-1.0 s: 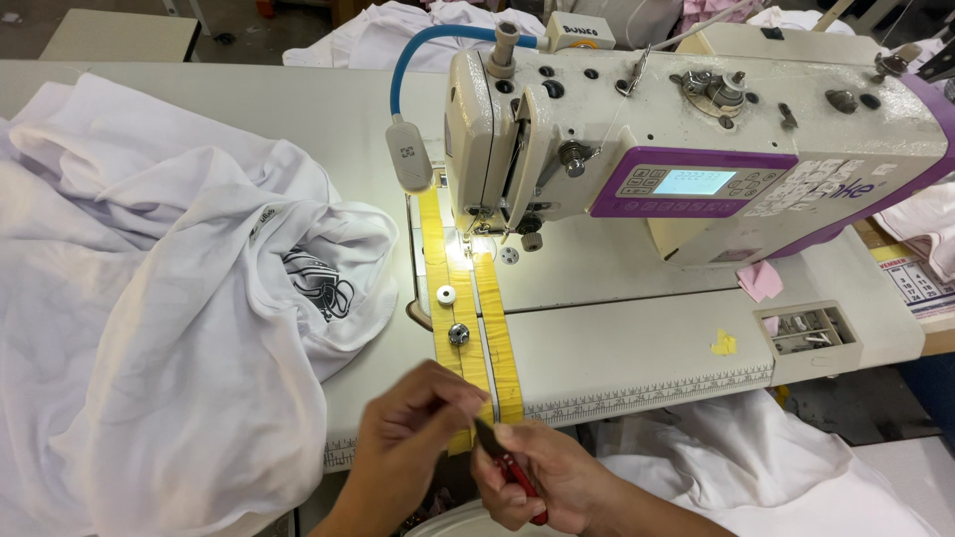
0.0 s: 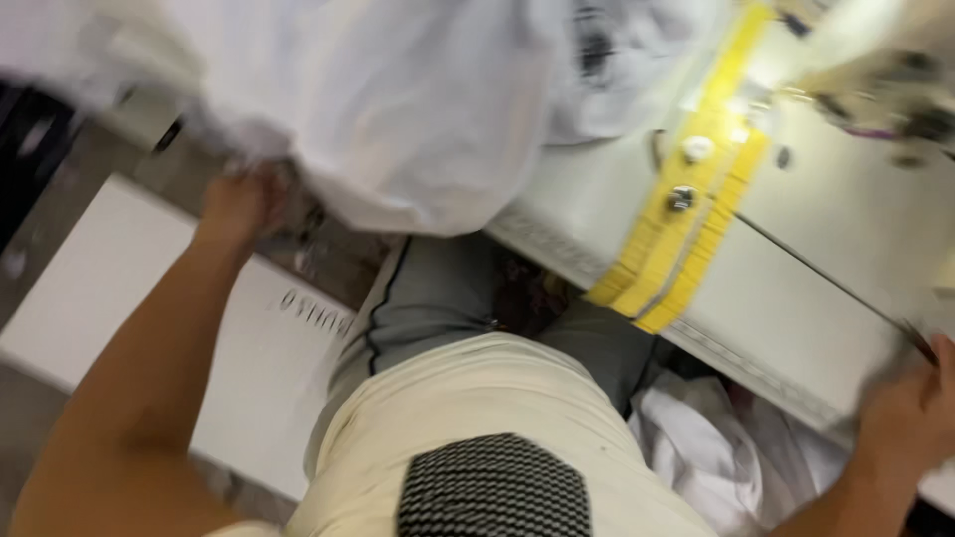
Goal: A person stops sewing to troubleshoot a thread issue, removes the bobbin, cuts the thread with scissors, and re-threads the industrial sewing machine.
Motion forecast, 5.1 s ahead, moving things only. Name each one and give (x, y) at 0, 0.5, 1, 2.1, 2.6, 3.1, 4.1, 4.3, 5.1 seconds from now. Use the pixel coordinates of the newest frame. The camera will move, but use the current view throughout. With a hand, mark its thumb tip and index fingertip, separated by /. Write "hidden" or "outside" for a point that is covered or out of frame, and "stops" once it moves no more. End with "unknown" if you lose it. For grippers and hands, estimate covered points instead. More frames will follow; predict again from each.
red-handled thread snips: (922, 345) (917, 381) (912, 420) (941, 418) outside stops
metal bobbin case: (680, 198) (680, 198) (680, 198) (680, 198) (668, 250) hidden hidden hidden hidden
white T-shirt with black print: (403, 90) (403, 90) (418, 122) (381, 23) (421, 29) (449, 58) stops
left hand: (270, 170)/(277, 184) (213, 187)/(196, 169) (481, 154)/(451, 77) (419, 109)/(407, 68) (613, 158)/(623, 112) (760, 174)/(745, 162) (744, 190)/(730, 161) (760, 183)/(738, 169) (758, 187)/(745, 175)

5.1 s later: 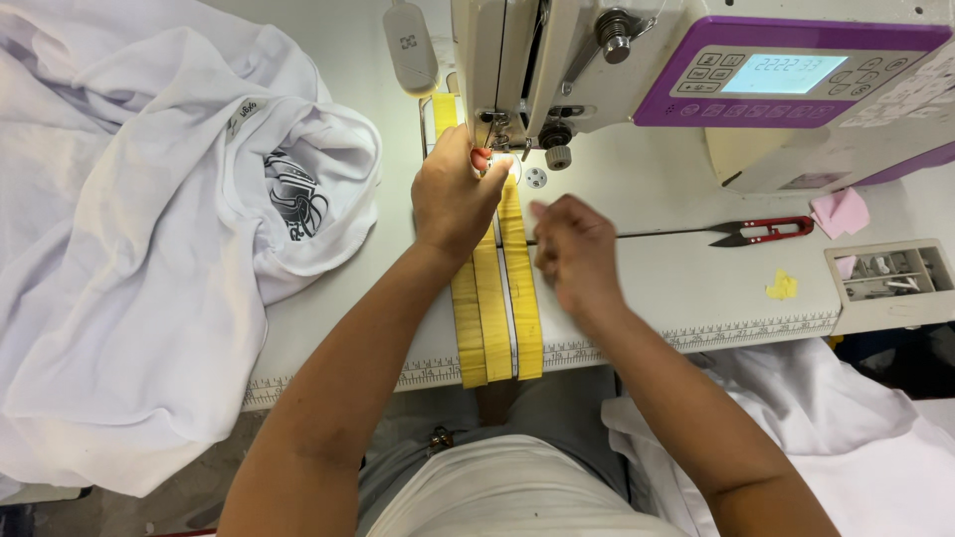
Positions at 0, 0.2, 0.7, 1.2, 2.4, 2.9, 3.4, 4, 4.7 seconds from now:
left hand: (500, 166)/(483, 165) (479, 159)/(476, 168) (457, 163)/(449, 133) (471, 181)/(475, 186) (476, 279)/(484, 275) (486, 287)/(491, 286) (486, 287)/(484, 291) stops
right hand: (537, 210)/(545, 235) (547, 197)/(547, 209) (525, 184)/(515, 189) (522, 180)/(511, 184) (549, 236)/(548, 236) (576, 230)/(573, 199) (625, 194)/(699, 121) (626, 187)/(713, 114) (613, 187)/(708, 115)

